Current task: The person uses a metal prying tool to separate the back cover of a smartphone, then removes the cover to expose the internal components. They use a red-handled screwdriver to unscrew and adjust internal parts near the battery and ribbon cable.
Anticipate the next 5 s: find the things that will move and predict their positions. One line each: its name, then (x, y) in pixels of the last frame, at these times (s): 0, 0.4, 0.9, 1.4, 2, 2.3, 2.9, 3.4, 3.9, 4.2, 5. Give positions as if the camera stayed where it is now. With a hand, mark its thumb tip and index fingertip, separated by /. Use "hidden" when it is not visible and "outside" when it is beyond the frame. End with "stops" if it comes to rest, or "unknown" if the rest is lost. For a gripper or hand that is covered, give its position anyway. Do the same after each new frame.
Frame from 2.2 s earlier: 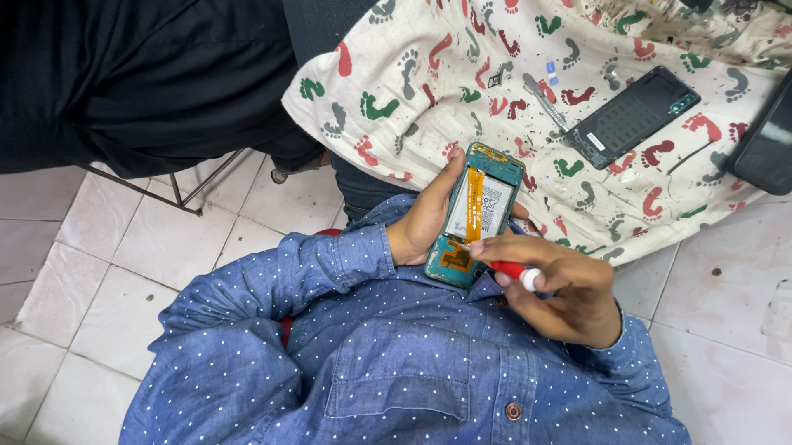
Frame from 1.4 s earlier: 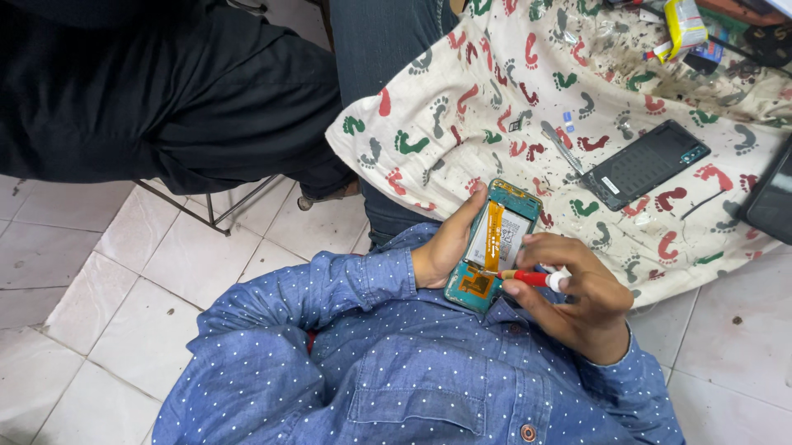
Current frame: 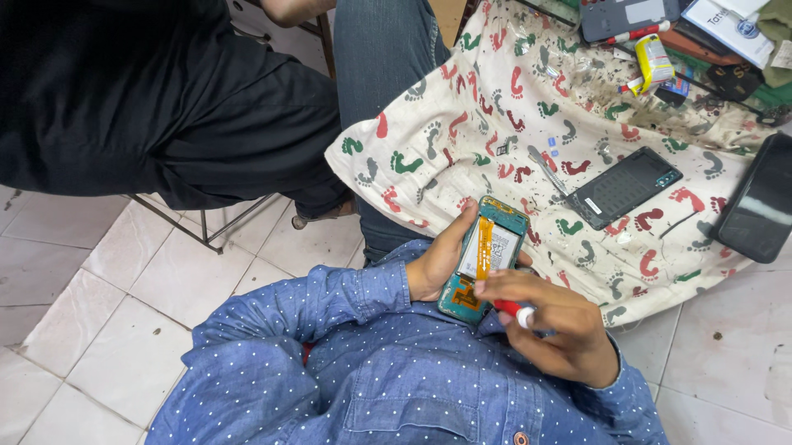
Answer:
red-handled screwdriver: (502, 304) (509, 291) (504, 303) (507, 302) (504, 300) (512, 292) (526, 259) (521, 261) (523, 265) (514, 260) (582, 287)
left hand: (470, 204)/(522, 234) (473, 201)/(526, 231) (470, 205)/(522, 238) (474, 205)/(523, 244) (472, 203)/(524, 237) (473, 203)/(525, 235) (469, 199)/(530, 227) (469, 202)/(528, 231) (474, 211)/(533, 247) (476, 212)/(531, 249) (480, 212)/(541, 241)
right hand: (499, 311)/(536, 305) (502, 309)/(541, 300) (499, 313)/(540, 314) (494, 310)/(539, 311) (496, 317)/(537, 309) (509, 304)/(553, 286) (533, 264)/(574, 238) (521, 256)/(563, 237) (520, 254)/(563, 236) (513, 238)/(553, 223) (603, 276)/(651, 287)

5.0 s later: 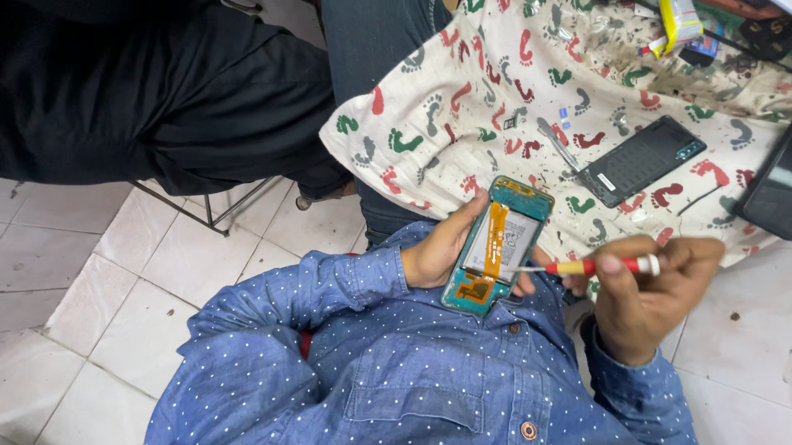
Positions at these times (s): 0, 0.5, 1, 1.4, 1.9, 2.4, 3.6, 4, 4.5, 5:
red-handled screwdriver: (587, 267) (557, 304) (537, 287) (529, 294) (528, 303) (522, 298) (519, 291) (518, 280) (517, 285) (561, 268)
left hand: (479, 192)/(543, 220) (466, 183)/(544, 217) (467, 186)/(542, 215) (470, 189)/(540, 216) (472, 193)/(538, 218) (474, 196)/(539, 222) (477, 194)/(531, 209) (472, 190)/(528, 198) (472, 191)/(529, 197) (465, 184)/(531, 213)
right hand: (608, 255)/(660, 265) (563, 311)/(632, 313) (542, 296)/(600, 295) (532, 311)/(579, 302) (528, 313)/(567, 310) (515, 311)/(564, 311) (516, 297)/(562, 288) (508, 306)/(561, 295) (513, 296)/(561, 288) (558, 281)/(623, 266)

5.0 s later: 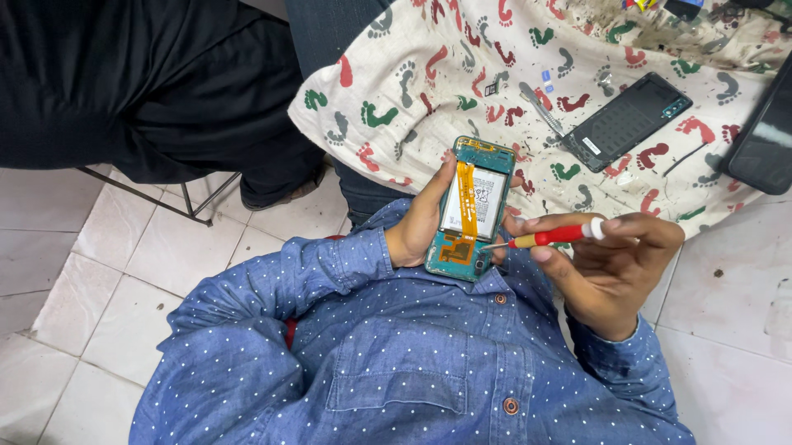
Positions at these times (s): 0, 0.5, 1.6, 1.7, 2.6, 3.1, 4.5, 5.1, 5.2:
red-handled screwdriver: (544, 237) (544, 230) (525, 264) (526, 257) (528, 262) (535, 254) (529, 241) (525, 243) (521, 254)
right hand: (542, 252)/(608, 232) (540, 244)/(600, 216) (527, 273)/(573, 263) (527, 271)/(573, 260) (522, 272)/(571, 262) (535, 269)/(588, 253) (523, 256)/(578, 242) (525, 258)/(574, 242) (526, 262)/(565, 246)

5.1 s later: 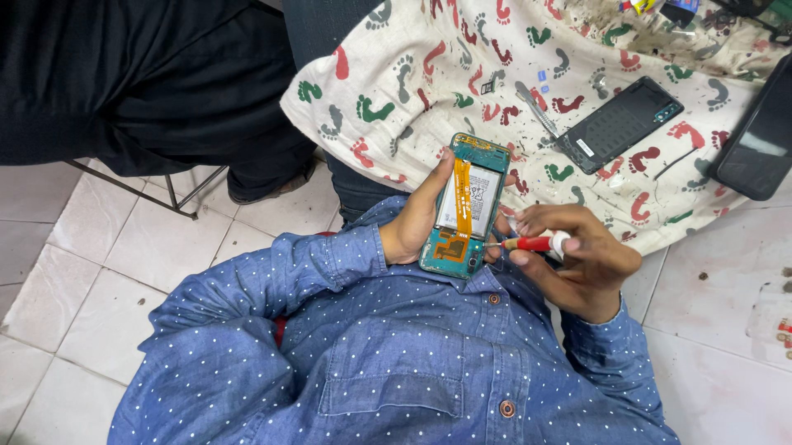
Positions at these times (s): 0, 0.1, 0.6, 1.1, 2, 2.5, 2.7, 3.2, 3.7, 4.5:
opened teal smartphone: (465, 205) (464, 206) (469, 208) (469, 208) (468, 207) (463, 203) (463, 203) (463, 203) (456, 191) (453, 188)
red-handled screwdriver: (526, 244) (521, 254) (528, 244) (526, 238) (550, 210) (530, 205) (525, 209) (529, 211) (547, 237) (541, 240)
left hand: (443, 151)/(513, 180) (444, 150)/(514, 180) (446, 156)/(509, 182) (445, 150)/(515, 181) (433, 148)/(514, 175) (422, 141)/(507, 168) (420, 140)/(509, 168) (420, 139)/(508, 168) (415, 144)/(492, 150) (411, 141)/(487, 145)
right hand: (525, 259)/(575, 244) (525, 262)/(566, 248) (523, 257)/(559, 242) (529, 254)/(570, 229) (562, 209)/(604, 183) (543, 206)/(570, 172) (542, 209)/(569, 174) (546, 210)/(573, 175) (552, 243)/(615, 228) (544, 245)/(606, 229)

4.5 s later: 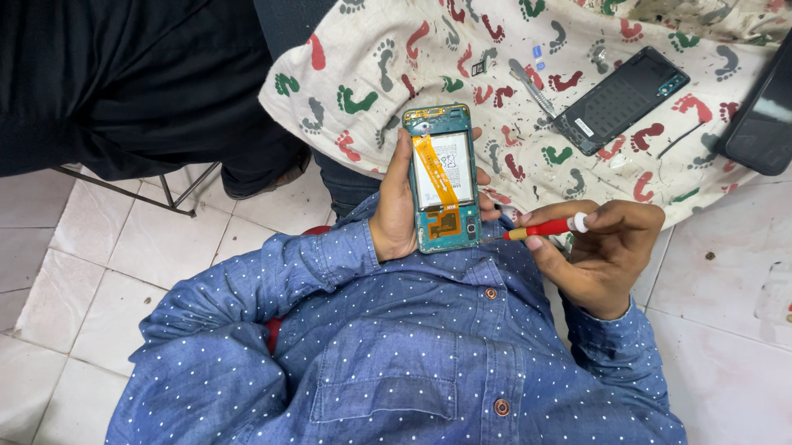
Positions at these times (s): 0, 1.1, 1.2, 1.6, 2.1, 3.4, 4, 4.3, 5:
opened teal smartphone: (442, 178) (424, 170) (425, 167) (424, 163) (423, 158) stops
red-handled screwdriver: (533, 230) (506, 247) (510, 241) (512, 244) (516, 237) (507, 258) (512, 243) (504, 249) (510, 235)
left hand: (394, 131)/(475, 131) (375, 127)/(456, 122) (375, 125)/(457, 119) (375, 121)/(458, 114) (371, 116)/(457, 109) (370, 113)/(457, 110) stops
right hand: (537, 235)/(601, 216) (503, 266)/(542, 257) (491, 252)/(544, 248) (492, 256)/(549, 255) (501, 257)/(562, 260) (498, 263)/(545, 259) (495, 248)/(561, 244) (492, 256)/(538, 250) (497, 252)/(553, 240)

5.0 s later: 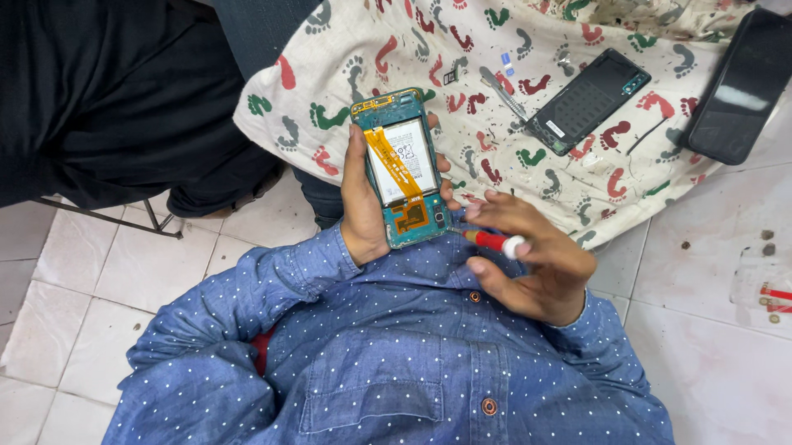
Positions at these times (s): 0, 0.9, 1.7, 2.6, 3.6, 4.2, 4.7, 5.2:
opened teal smartphone: (401, 167) (397, 164) (452, 122) (432, 115) (426, 111) (425, 109) (431, 116) (430, 117)
red-handled screwdriver: (486, 240) (505, 188) (563, 192) (550, 226) (530, 230) (529, 225) (521, 235) (518, 257)
left hand: (347, 125)/(435, 118) (340, 122)/(427, 112) (385, 74)/(498, 62) (365, 80)/(469, 57) (366, 85)/(462, 57) (367, 79)/(460, 54) (368, 87)/(467, 60) (366, 85)/(470, 60)
right hand: (475, 257)/(526, 243) (514, 181)/(554, 151) (590, 174)/(644, 160) (548, 225)/(636, 238) (517, 221)/(605, 250) (518, 222)/(607, 241) (507, 239)/(585, 253) (505, 252)/(585, 267)

